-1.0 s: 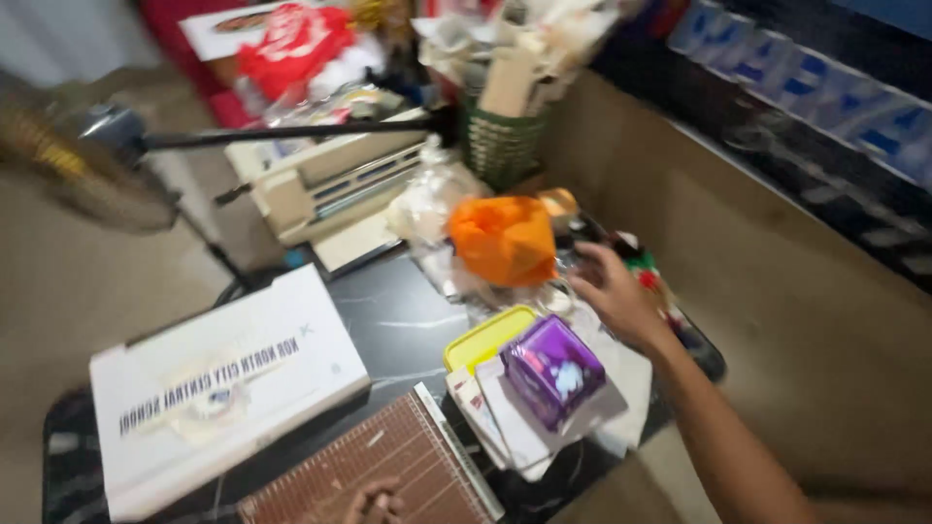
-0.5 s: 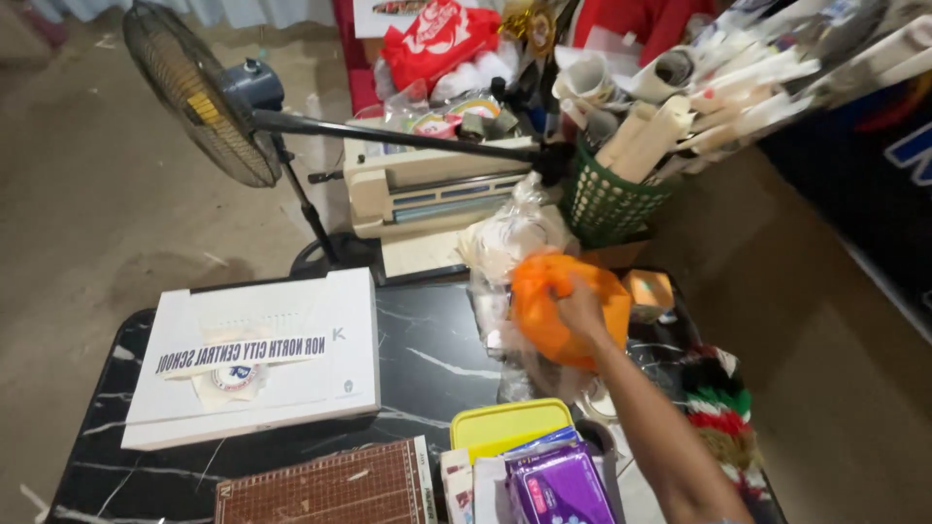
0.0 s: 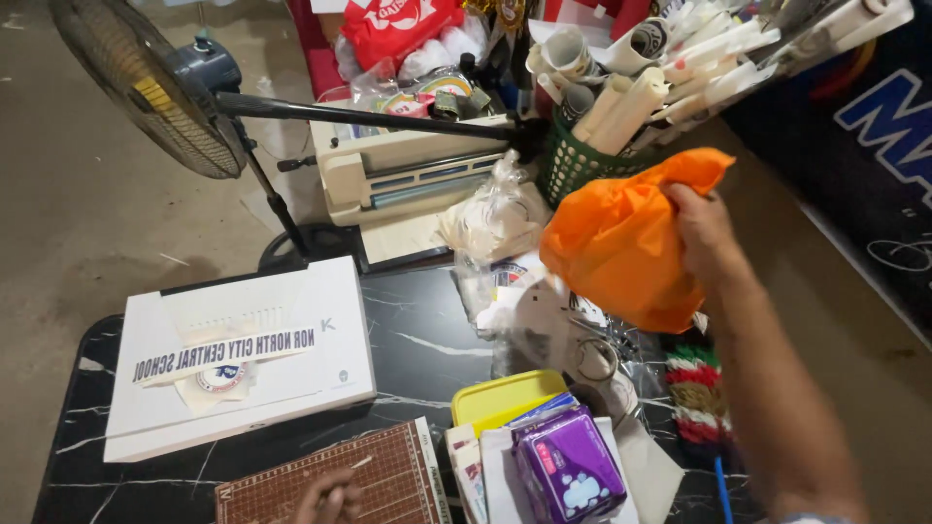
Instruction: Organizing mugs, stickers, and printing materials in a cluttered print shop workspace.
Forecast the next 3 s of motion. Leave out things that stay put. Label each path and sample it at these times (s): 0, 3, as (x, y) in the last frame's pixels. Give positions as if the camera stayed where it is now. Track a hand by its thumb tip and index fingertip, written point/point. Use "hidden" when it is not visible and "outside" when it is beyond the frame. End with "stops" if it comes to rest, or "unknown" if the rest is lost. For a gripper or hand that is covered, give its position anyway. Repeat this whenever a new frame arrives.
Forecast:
orange fabric bag: (629, 245) (472, 110)
left hand: (338, 484)/(346, 469) outside/(353, 513)
right hand: (669, 184)/(664, 186) (596, 347)/(607, 324)

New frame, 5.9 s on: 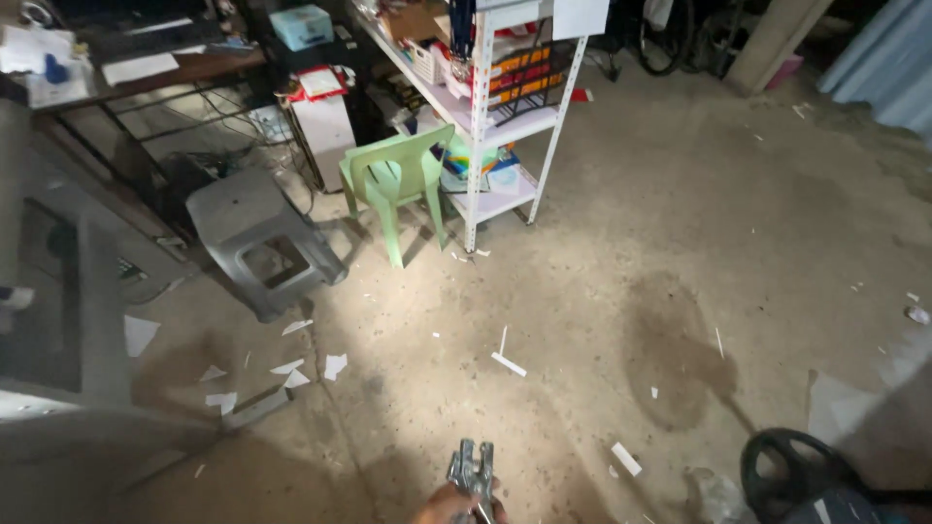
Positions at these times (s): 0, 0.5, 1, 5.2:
metal hole punch pliers: (472, 480) (444, 346) (384, 213) hidden
left hand: (474, 494)/(492, 487) (440, 338)/(462, 345) (379, 205)/(400, 219) outside

